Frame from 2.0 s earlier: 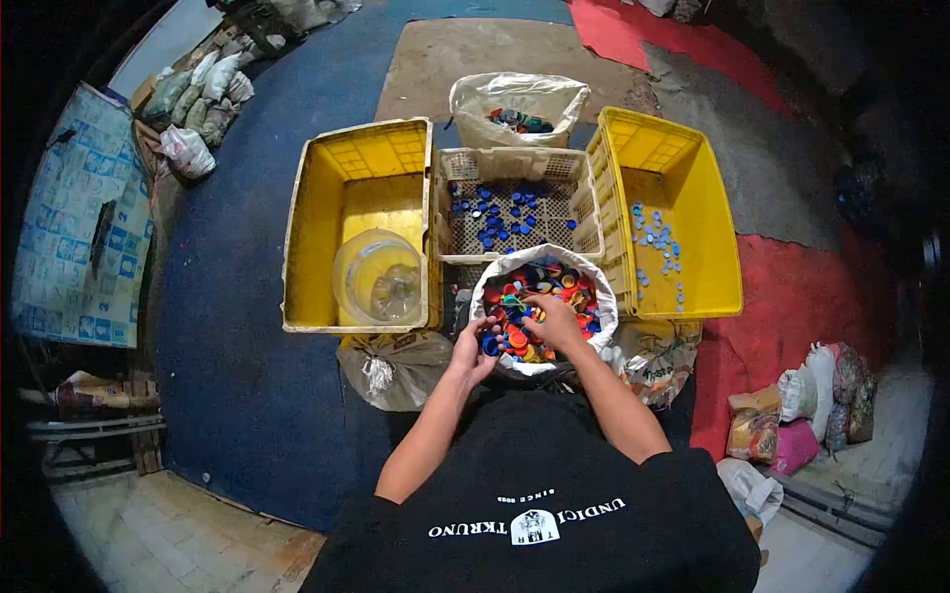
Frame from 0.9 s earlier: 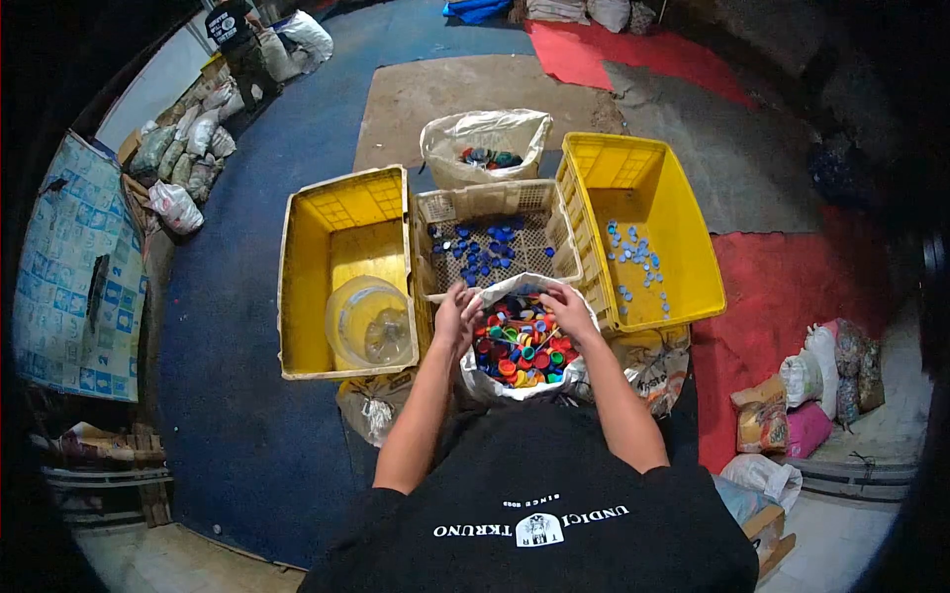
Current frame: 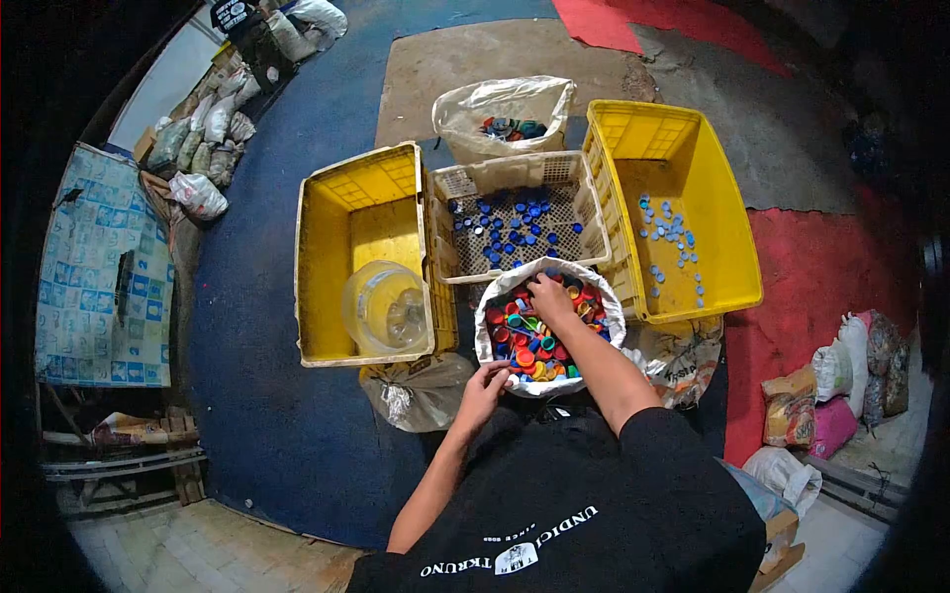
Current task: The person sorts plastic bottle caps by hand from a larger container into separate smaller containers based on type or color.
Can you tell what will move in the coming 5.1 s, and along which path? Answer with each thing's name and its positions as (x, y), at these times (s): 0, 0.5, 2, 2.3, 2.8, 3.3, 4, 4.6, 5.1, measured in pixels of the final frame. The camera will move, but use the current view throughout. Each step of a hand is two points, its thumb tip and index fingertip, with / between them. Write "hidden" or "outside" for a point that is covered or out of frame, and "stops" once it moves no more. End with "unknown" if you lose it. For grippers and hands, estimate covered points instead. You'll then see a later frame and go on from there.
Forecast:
handful of dark blue bottle caps: hidden (547, 320) (491, 378) (503, 357) (523, 323) (541, 291) (533, 340) (521, 342) hidden
left hand: (507, 370)/(510, 364) (517, 336)/(529, 338) (489, 353)/(497, 359) (534, 340)/(534, 341) (541, 300)/(541, 286) (546, 300)/(534, 286) (522, 335)/(546, 329) (513, 317)/(525, 322) (459, 302)/(472, 299)
right hand: (535, 298)/(530, 287) (553, 326)/(554, 314) (543, 366)/(538, 351) (570, 316)/(569, 312) (560, 303)/(571, 290) (565, 312)/(575, 306) (554, 340)/(552, 325) (522, 328)/(516, 324) (559, 303)/(564, 293)

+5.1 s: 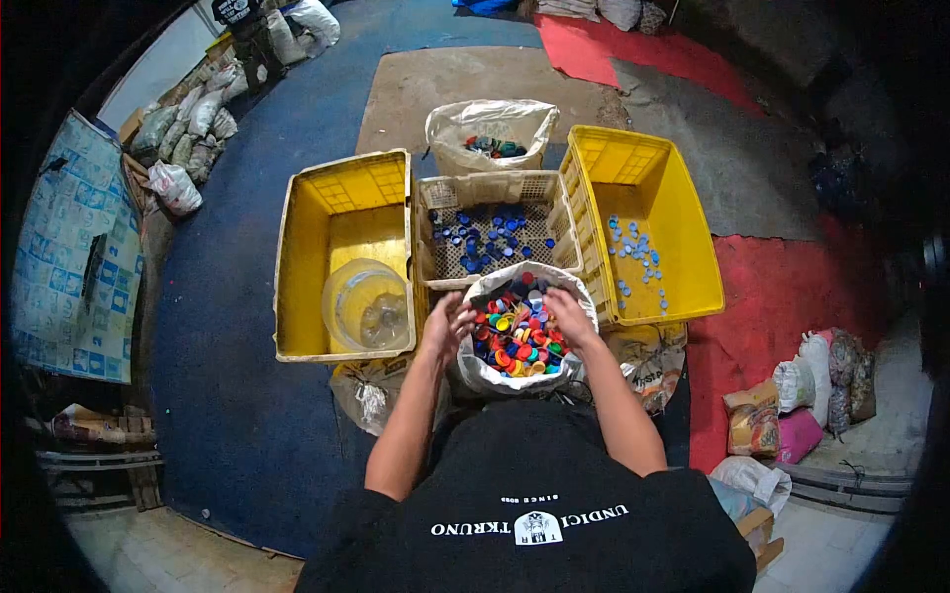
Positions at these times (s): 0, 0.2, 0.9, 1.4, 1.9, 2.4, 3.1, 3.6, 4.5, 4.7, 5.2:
handful of light blue bottle caps: hidden hidden hidden (559, 327) (581, 345) (586, 348) (575, 353) (588, 355) hidden hidden hidden
left hand: (449, 294)/(459, 294) (457, 325)/(465, 324) (503, 358)/(500, 357) (522, 325)/(528, 311) (533, 308)/(531, 303) (549, 312)/(540, 304) (567, 340)/(559, 344) (576, 333)/(578, 337) (485, 316)/(493, 317) (495, 346)/(491, 338) (518, 383)/(515, 374)
right hand: (543, 298)/(546, 291) (552, 336)/(556, 327) (544, 315)/(537, 311) (557, 331)/(554, 321) (581, 342)/(574, 335) (591, 331)/(584, 336) (580, 339)/(569, 336) (591, 345)/(588, 338) (618, 331)/(609, 325) (579, 334)/(578, 326) (562, 336)/(555, 331)

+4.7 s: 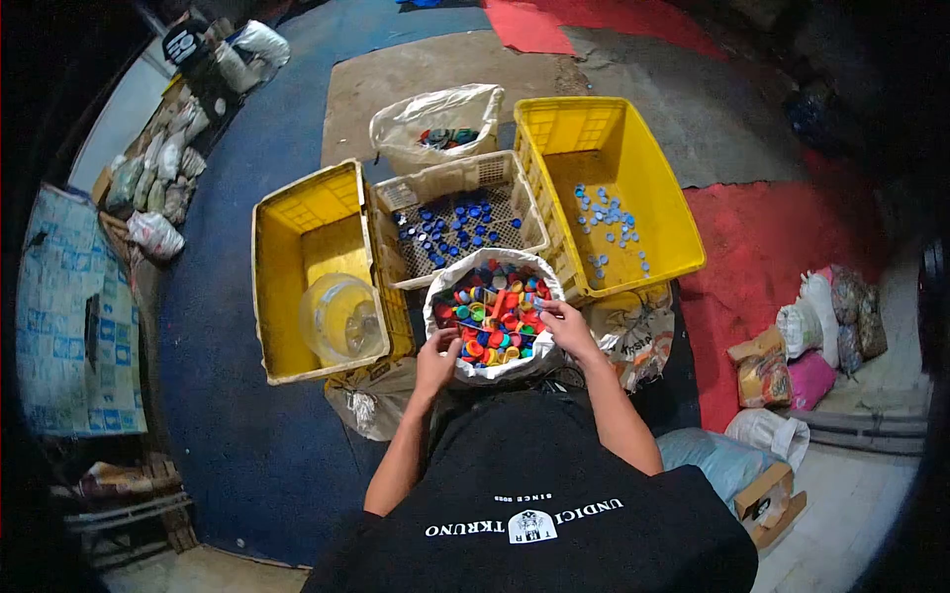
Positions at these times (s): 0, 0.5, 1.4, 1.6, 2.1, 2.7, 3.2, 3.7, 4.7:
handful of red bottle caps: hidden hidden hidden (504, 330) (483, 326) (485, 334) (486, 338) (472, 343) (358, 245)
left hand: (458, 340)/(455, 332) (488, 374)/(484, 364) (487, 357)/(482, 350) (494, 345)/(494, 340) (468, 320)/(480, 319) (453, 322)/(467, 316) (453, 320)/(469, 317) (448, 334)/(458, 328) (279, 257)/(308, 269)
right hand: (542, 315)/(542, 307) (531, 318)/(524, 313) (517, 321)/(520, 313) (518, 312)/(522, 303) (498, 314)/(502, 307) (473, 336)/(465, 317) (470, 338)/(466, 322) (502, 320)/(500, 313) (329, 245)/(336, 238)

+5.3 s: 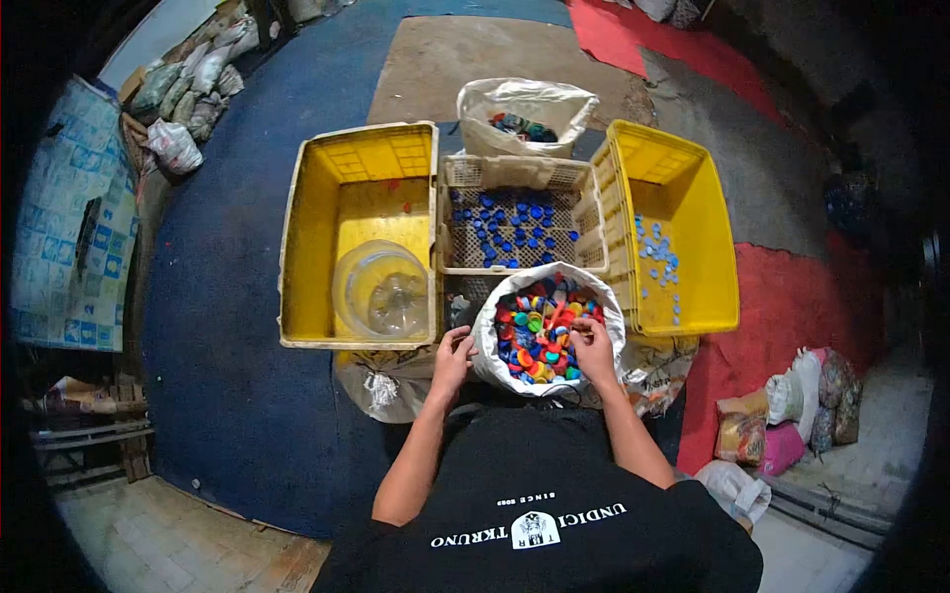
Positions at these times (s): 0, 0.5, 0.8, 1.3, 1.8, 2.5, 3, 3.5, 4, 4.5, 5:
handful of red bottle caps: hidden hidden hidden (609, 337) (613, 347) (557, 355) (513, 360) (486, 359) (383, 202) hidden hidden
left hand: (471, 337)/(467, 328) (514, 348)/(511, 340) (524, 367)/(519, 359) (570, 328)/(570, 315) (587, 339)/(574, 338) (495, 377)/(486, 368) (485, 367)/(487, 356) (455, 351)/(470, 351) (341, 213)/(351, 220) (428, 298)/(433, 293) (503, 338)/(504, 332)
right hand: (573, 331)/(576, 323) (589, 322)/(582, 314) (574, 328)/(568, 319) (604, 341)/(609, 337) (609, 355)/(608, 345) (505, 320)/(516, 308) (525, 341)/(519, 331) (499, 332)/(484, 341) (422, 180)/(410, 196) (464, 283)/(458, 288) (564, 334)/(566, 328)

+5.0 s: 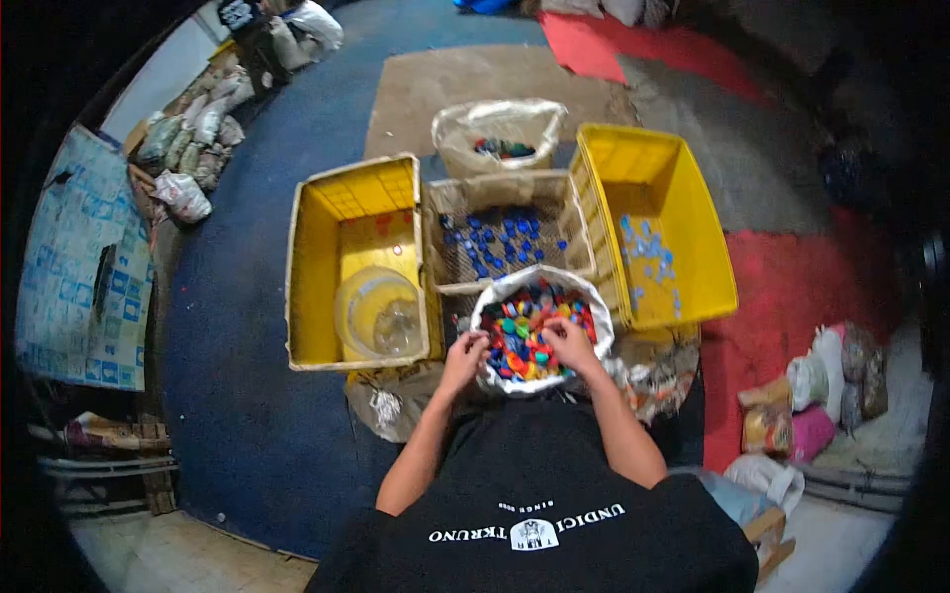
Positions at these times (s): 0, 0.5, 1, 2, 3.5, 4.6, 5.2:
handful of red bottle caps: hidden hidden hidden (557, 347) (508, 355) hidden hidden
left hand: (485, 341)/(487, 336) (506, 359)/(504, 354) (502, 367)/(500, 364) (532, 350)/(528, 347) (482, 345)/(495, 342) (385, 329)/(396, 321) (469, 335)/(477, 330)
right hand: (543, 332)/(546, 327) (576, 334)/(568, 323) (556, 319)/(554, 317) (560, 357)/(563, 347) (522, 331)/(506, 337) (478, 305)/(474, 304) (535, 341)/(538, 335)

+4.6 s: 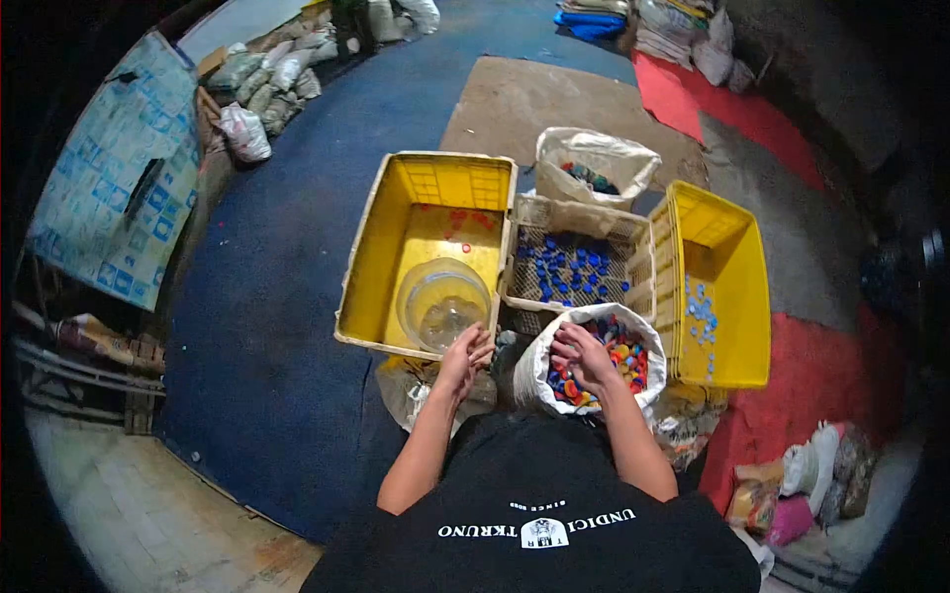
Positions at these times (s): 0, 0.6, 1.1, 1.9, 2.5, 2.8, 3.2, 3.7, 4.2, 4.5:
handful of dark blue bottle caps: hidden hidden hidden hidden hidden (577, 371) (551, 365) (558, 366) (600, 373) (570, 375)
left hand: (469, 327)/(477, 321) (553, 353)/(557, 351) (543, 394)/(544, 391) (585, 364)/(580, 359) (589, 387)/(582, 377) (586, 375)/(578, 368) (558, 372)/(550, 356) (565, 375)/(558, 360) (599, 358)/(603, 365) (578, 358)/(582, 363)
right hand: (570, 328)/(562, 325) (602, 373)/(604, 369) (606, 383)/(606, 363) (613, 366)/(605, 354) (606, 371)/(602, 363) (602, 373)/(606, 362) (598, 385)/(600, 381) (601, 387)/(609, 366) (604, 385)/(616, 366) (605, 371)/(609, 352)

